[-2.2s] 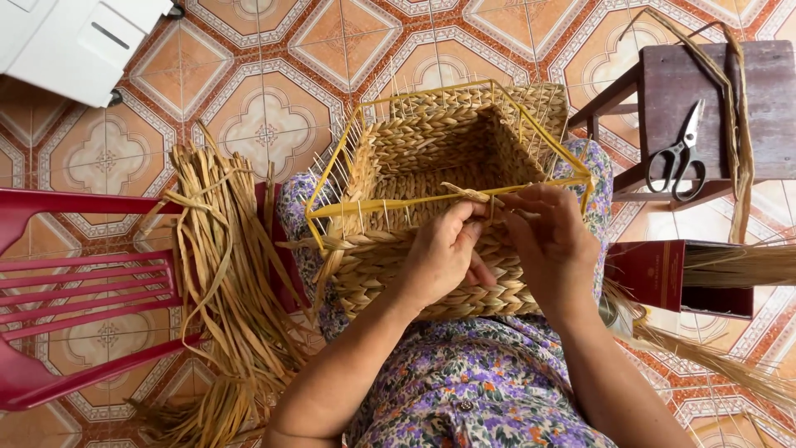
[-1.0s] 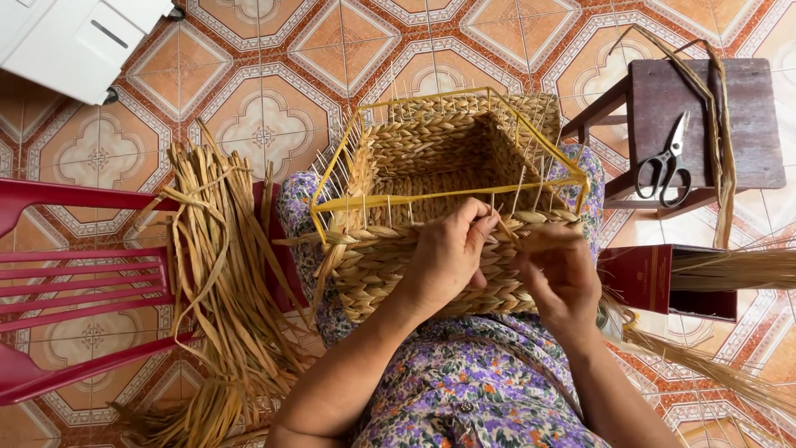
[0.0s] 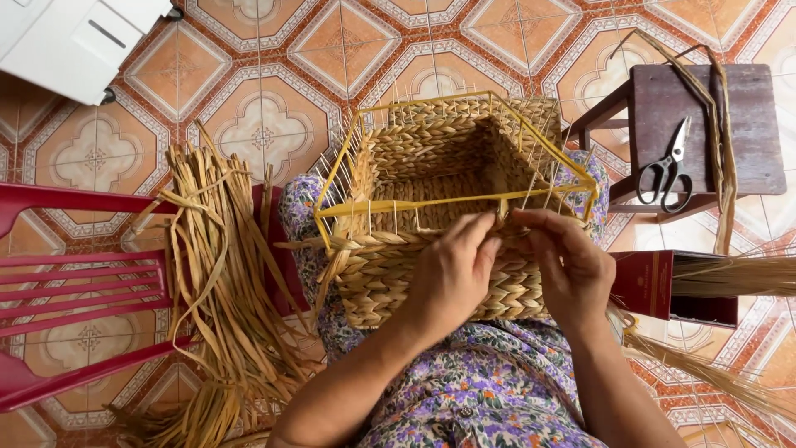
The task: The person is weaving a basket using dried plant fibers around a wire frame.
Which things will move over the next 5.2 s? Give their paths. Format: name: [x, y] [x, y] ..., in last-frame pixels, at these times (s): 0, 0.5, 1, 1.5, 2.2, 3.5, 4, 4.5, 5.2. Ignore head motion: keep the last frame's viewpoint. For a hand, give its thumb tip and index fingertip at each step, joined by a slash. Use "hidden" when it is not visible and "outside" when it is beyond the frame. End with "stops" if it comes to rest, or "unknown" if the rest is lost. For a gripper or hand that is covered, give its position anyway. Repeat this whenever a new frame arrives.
woven basket with yellow wire frame: [448, 212] [446, 212] [446, 212] [446, 212] [446, 210] [451, 223] [437, 225] [455, 222] [467, 204]
left hand: [493, 239]/[488, 215] [495, 221]/[496, 217] [497, 232]/[502, 226] [489, 233]/[502, 218] [487, 224]/[501, 218] [307, 255]/[306, 247] [337, 277]/[319, 263] [335, 239]/[337, 236] [296, 169]/[297, 160]
right hand: [532, 231]/[525, 212] [510, 222]/[522, 212] [505, 230]/[517, 220] [497, 232]/[514, 215] [501, 243]/[512, 221] [350, 254]/[341, 239] [345, 243]/[335, 234] [331, 254]/[335, 244] [638, 166]/[668, 179]

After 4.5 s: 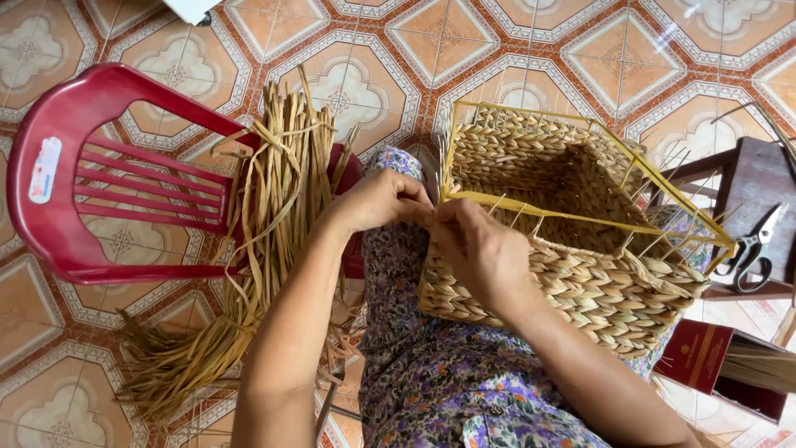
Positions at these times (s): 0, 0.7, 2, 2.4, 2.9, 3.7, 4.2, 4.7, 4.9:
woven basket with yellow wire frame: [566, 234] [565, 223] [530, 191] [531, 187] [537, 186] [533, 191] [534, 190] [535, 193] [549, 209]
left hand: [428, 217]/[428, 214] [398, 140]/[395, 133] [653, 209]/[659, 210] [702, 215]/[699, 214] [599, 197]/[597, 194] [696, 189]/[687, 171] [676, 212]/[672, 206] [585, 199]/[586, 188] [474, 184]/[472, 169]
right hand: [437, 228]/[445, 219] [793, 231]/outside [681, 212]/[686, 203] [689, 211]/[687, 205] [693, 205]/[693, 203] [665, 203]/[671, 194] [670, 202]/[671, 196] [673, 203]/[681, 197] [713, 237]/[727, 230]

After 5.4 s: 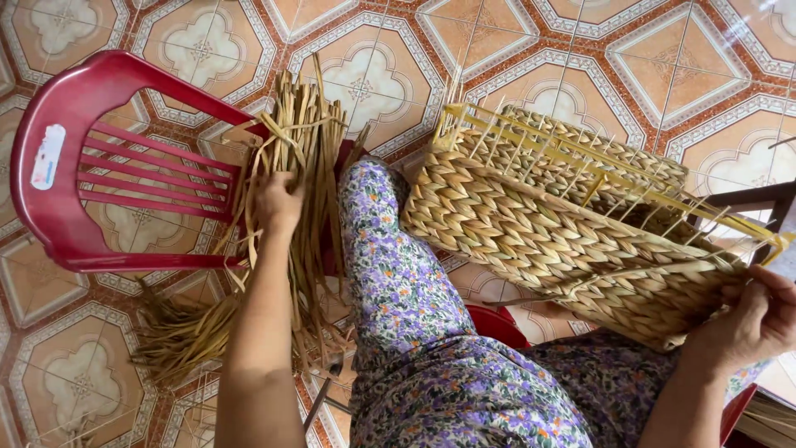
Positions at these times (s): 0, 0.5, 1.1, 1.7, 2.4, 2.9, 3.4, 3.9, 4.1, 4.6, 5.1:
woven basket with yellow wire frame: [578, 230] [585, 226] [585, 226] [585, 226] [585, 226] [570, 209] stops
long dried fiber strand: hidden [335, 155] [500, 259] [540, 229] [556, 228] [574, 217] [550, 213] [544, 210] [543, 207] [525, 200] [541, 211]
left hand: [299, 184]/[289, 177] [321, 190]/[326, 183] [458, 267]/[468, 260] [410, 199]/[420, 188] [544, 229]/[567, 210] [707, 261]/[712, 247] [699, 247]/[703, 232] [686, 250]/[691, 239] [655, 250]/[671, 241] [677, 193]/[674, 220] [705, 245]/[700, 236]
right hand: [763, 286]/[757, 277] [674, 280]/[660, 285] [560, 267]/[553, 231] [674, 279]/[665, 273] [607, 260]/[604, 261] [732, 243]/[740, 235] [708, 272]/[723, 277] [723, 237]/[729, 238] [726, 228]/[732, 230] [699, 238]/[705, 224] [700, 230]/[707, 225]

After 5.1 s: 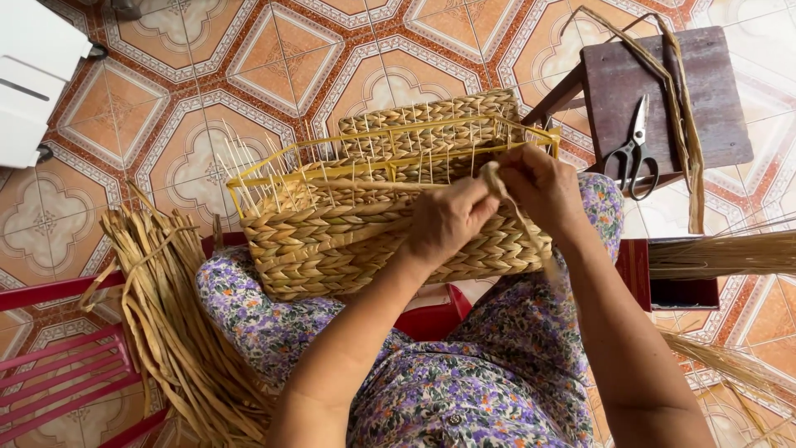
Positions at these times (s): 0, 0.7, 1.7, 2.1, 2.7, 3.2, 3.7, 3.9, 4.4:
long dried fiber strand: [371, 231] [373, 236] [419, 255] [412, 260] [370, 213] [367, 257] [364, 245] [365, 248] [350, 271]
left hand: [498, 191]/[495, 184] [461, 213]/[457, 194] [392, 294]/[382, 286] [380, 294]/[379, 285] [328, 281]/[341, 245] [378, 261]/[377, 245] [477, 214]/[491, 192] [473, 211]/[494, 184] [425, 199]/[428, 175]
right hand: [501, 173]/[504, 166] [495, 177]/[498, 167] [492, 207]/[477, 179] [525, 211]/[511, 185] [515, 197]/[506, 189] [500, 173]/[510, 165] [508, 177]/[510, 162] [521, 169]/[518, 167] [563, 178]/[555, 172]

